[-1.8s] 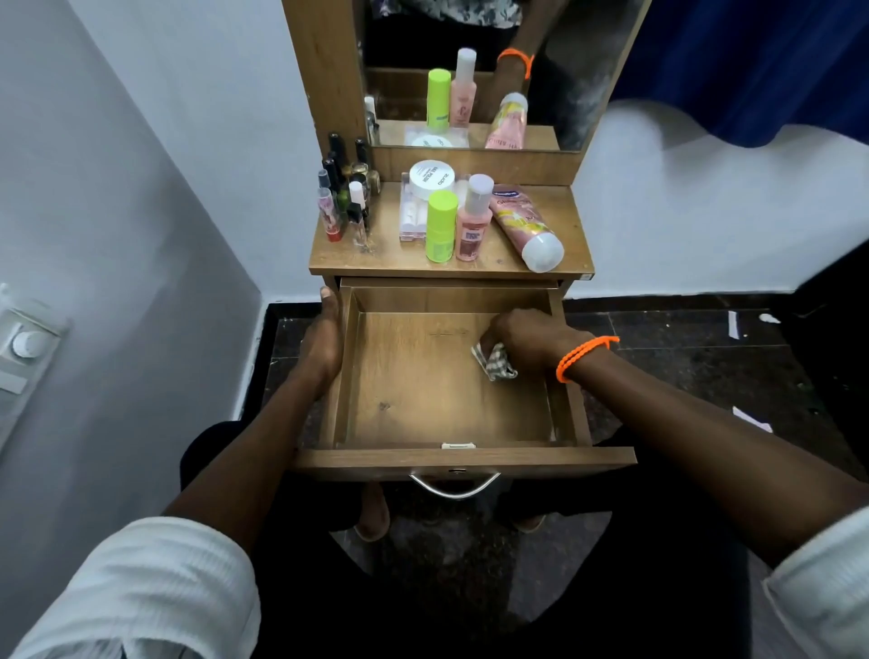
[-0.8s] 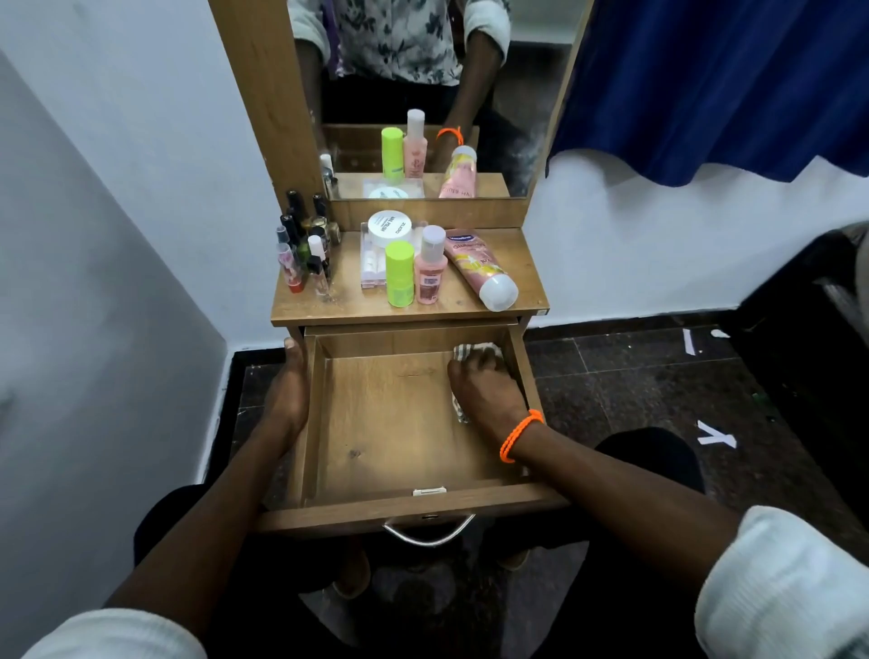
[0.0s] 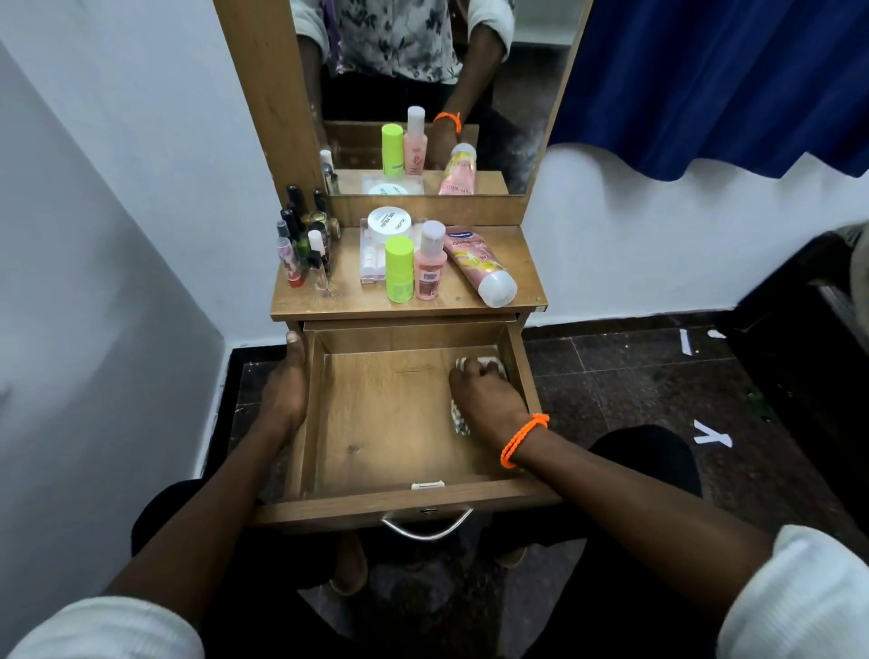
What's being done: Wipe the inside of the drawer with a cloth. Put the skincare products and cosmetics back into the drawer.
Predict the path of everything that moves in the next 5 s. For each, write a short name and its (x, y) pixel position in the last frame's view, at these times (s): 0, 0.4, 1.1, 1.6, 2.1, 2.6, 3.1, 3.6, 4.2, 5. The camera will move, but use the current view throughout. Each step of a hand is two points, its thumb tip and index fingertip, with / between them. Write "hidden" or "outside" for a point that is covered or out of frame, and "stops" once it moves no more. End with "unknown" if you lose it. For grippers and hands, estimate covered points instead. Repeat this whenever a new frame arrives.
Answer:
green checked cloth: (468, 387) (481, 415) (487, 411) (488, 373) (499, 455) (480, 387) (488, 463) (487, 411) (540, 337) (524, 244)
pink Vaseline tube: (478, 266) (478, 266) (478, 266) (478, 266) (478, 266) (478, 266) (478, 266) (478, 266) (478, 266) (465, 238)
left hand: (285, 327)/(322, 359) (289, 327)/(321, 361) (291, 328)/(318, 358) (290, 329)/(322, 359) (287, 326)/(325, 362) (287, 330)/(319, 362) (288, 329)/(316, 363) (286, 327)/(308, 365) (524, 302)/(516, 351) (532, 262)/(525, 270)
right hand: (478, 389)/(466, 373) (502, 400)/(473, 396) (507, 399)/(478, 397) (503, 356)/(472, 357) (527, 416)/(518, 413) (483, 370)/(490, 374) (509, 450)/(499, 439) (505, 413)/(486, 407) (557, 334)/(532, 332) (548, 299)/(530, 273)

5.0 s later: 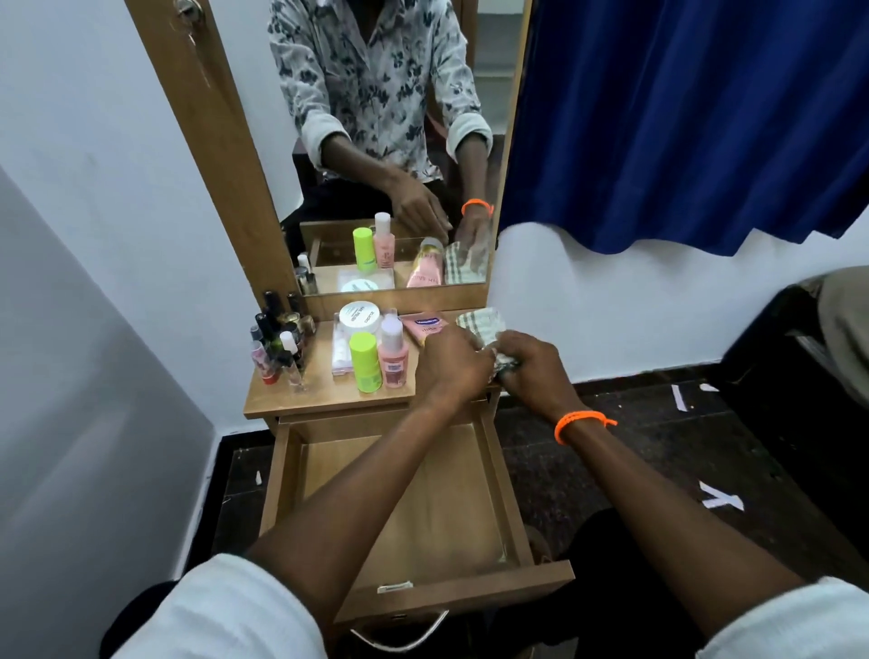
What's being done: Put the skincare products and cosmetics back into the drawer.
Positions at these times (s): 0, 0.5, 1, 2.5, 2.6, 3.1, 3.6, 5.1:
pink Vaseline tube: (426, 330) (439, 343) (436, 346) (463, 498) (462, 500) (455, 486) (445, 483) (417, 569)
small pink bottle: (394, 353) (394, 353) (394, 353) (394, 353) (394, 353) (394, 353) (394, 353) (416, 407)
left hand: (490, 350)/(484, 357) (460, 360)/(458, 372) (441, 364)/(445, 378) (460, 524)/(459, 530) (458, 524)/(457, 531) (449, 513)/(456, 523) (435, 492)/(438, 497) (389, 402)/(393, 411)
right hand: (512, 381)/(493, 356) (489, 362)/(480, 336) (453, 363)/(458, 359) (462, 547)/(471, 491) (461, 547)/(468, 499) (464, 508)/(459, 498) (464, 510)/(455, 485) (456, 399)/(455, 392)

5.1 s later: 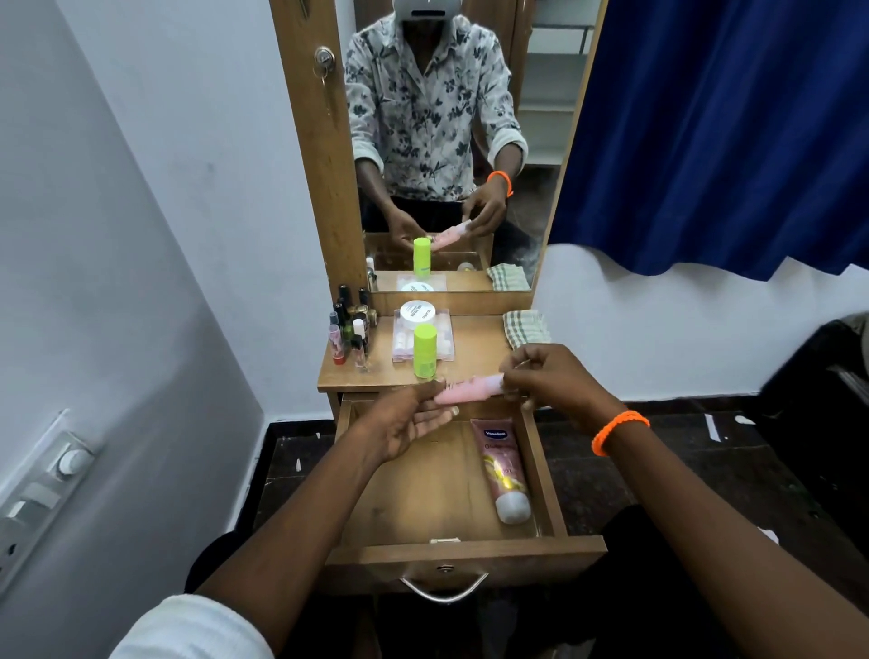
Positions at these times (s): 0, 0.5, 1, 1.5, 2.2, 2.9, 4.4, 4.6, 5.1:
small pink bottle: (470, 390) (467, 491) (483, 518) (497, 530) stops
lime green bottle: (425, 351) (425, 351) (425, 351) (425, 351) (425, 351) (419, 357) (351, 519) (350, 522) (354, 530)
left hand: (446, 385)/(449, 392) (443, 489)/(443, 479) (451, 516)/(450, 502) (468, 535)/(462, 521) (424, 425)/(427, 427) (416, 351)/(413, 335) (340, 536)/(347, 510) (328, 526)/(337, 504) (410, 355)/(411, 357)
right hand: (508, 383)/(507, 378) (496, 504)/(488, 485) (488, 513)/(478, 501) (505, 524)/(490, 515) (459, 427)/(453, 431) (416, 362)/(425, 341) (343, 537)/(349, 514) (351, 540)/(353, 513) (416, 387)/(419, 383)

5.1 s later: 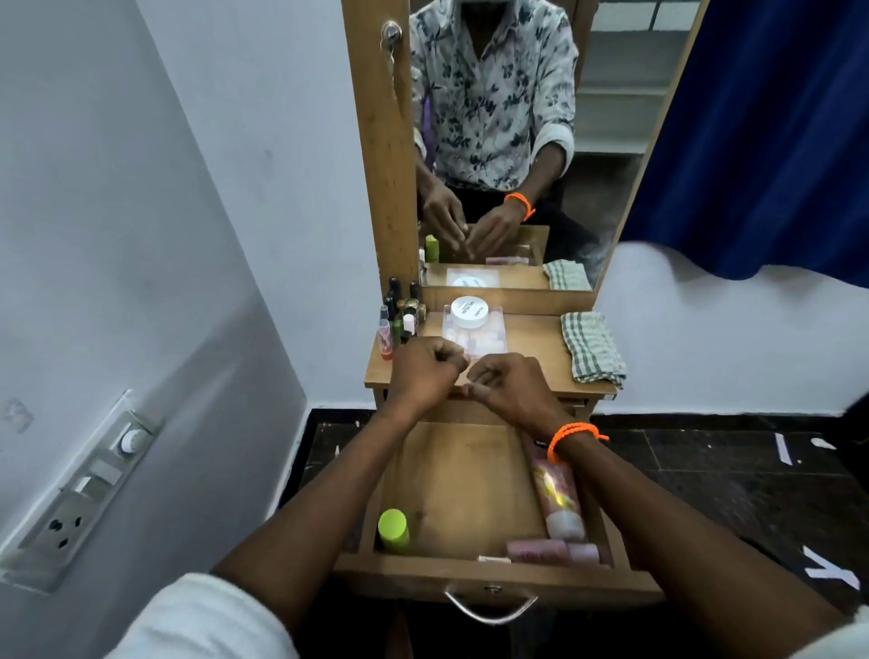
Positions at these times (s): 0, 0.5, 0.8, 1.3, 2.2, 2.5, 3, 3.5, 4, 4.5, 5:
round white jar: (468, 311) (471, 309) (474, 309) (488, 349) (478, 512) (480, 528) (483, 533) stops
clear flat plastic box: (474, 336) (474, 336) (474, 336) (474, 336) (474, 336) (474, 336) (474, 336) (474, 336) (477, 333) (481, 330) (489, 360)
left hand: (463, 356)/(465, 358) (464, 323)/(461, 306) (466, 317)/(462, 303) (484, 348)/(466, 337) (465, 520)/(462, 502) (465, 530)/(465, 503) (469, 532)/(471, 505) (468, 380)/(465, 370) (454, 365)/(449, 334) (448, 336)/(440, 339) (466, 373)/(460, 381)
right hand: (468, 391)/(471, 387) (479, 326)/(483, 318) (474, 326)/(480, 317) (490, 372)/(502, 343) (494, 511)/(496, 499) (495, 527)/(495, 513) (497, 532)/(496, 516) (502, 379)/(510, 385) (504, 361)/(511, 351) (512, 349)/(516, 345) (520, 373)/(532, 370)

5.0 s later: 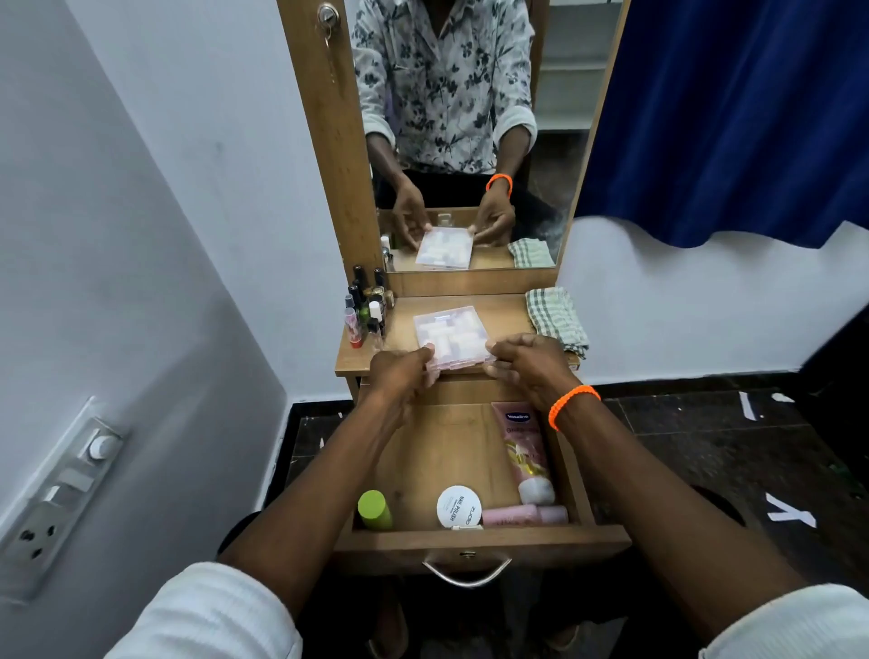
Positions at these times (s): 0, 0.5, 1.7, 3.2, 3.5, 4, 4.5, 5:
clear flat plastic box: (452, 338) (458, 420) (464, 436) (442, 433) stops
small red and pink cosmetic tube: (353, 327) (353, 327) (353, 327) (353, 327) (349, 319) (348, 324) (370, 355) hidden
clear nail polish with black cap: (376, 336) (376, 336) (376, 336) (376, 336) (375, 331) (376, 334) (398, 354) (402, 400)
left hand: (434, 353)/(428, 362) (434, 436)/(430, 443) (440, 447)/(432, 447) (382, 365)/(391, 371) (346, 306)/(342, 302) (354, 311)/(347, 307) (366, 334)/(360, 328) (382, 399)/(385, 392)
right hand: (485, 349)/(497, 346) (498, 439)/(505, 434) (493, 459)/(492, 437) (423, 378)/(416, 369) (378, 324)/(371, 316) (369, 329)/(369, 324) (396, 352)/(392, 332) (407, 400)/(393, 393)

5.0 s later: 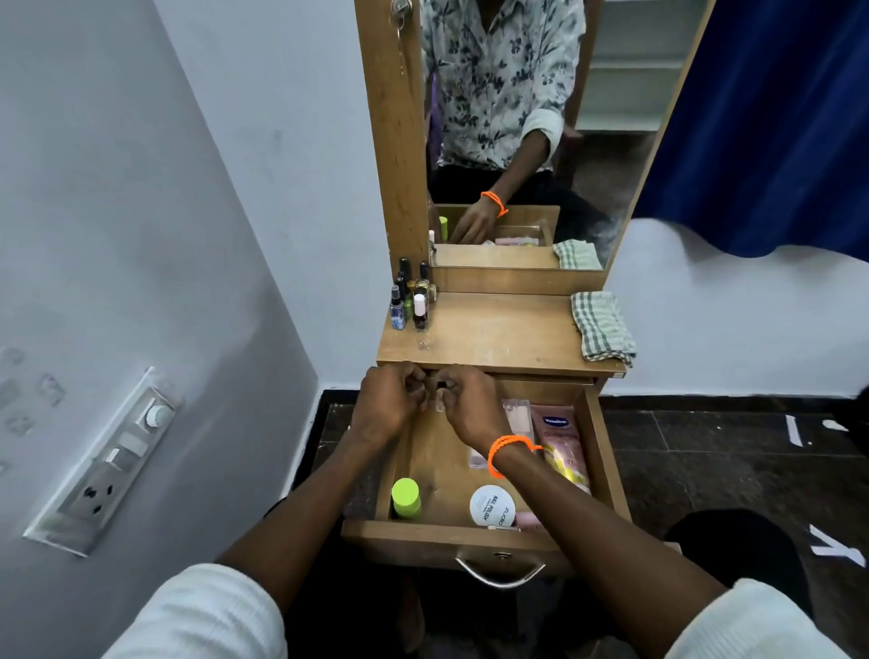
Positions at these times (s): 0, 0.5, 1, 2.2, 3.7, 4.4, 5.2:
blue nail polish bottle: (396, 311) (396, 311) (396, 311) (404, 318) (416, 412) stops
dark nail polish with white cap: (420, 311) (420, 311) (420, 311) (422, 319) (434, 413) stops
left hand: (423, 393)/(425, 386) (417, 388)/(420, 380) (410, 384)/(412, 380) (403, 299)/(400, 291) (409, 412)/(429, 400) (394, 395)/(416, 388) (403, 290)/(399, 271)
right hand: (448, 395)/(434, 387) (444, 399)/(434, 393) (436, 399)/(439, 395) (424, 316)/(424, 307) (447, 414)/(431, 409) (438, 417)/(433, 404) (423, 301)/(411, 287)

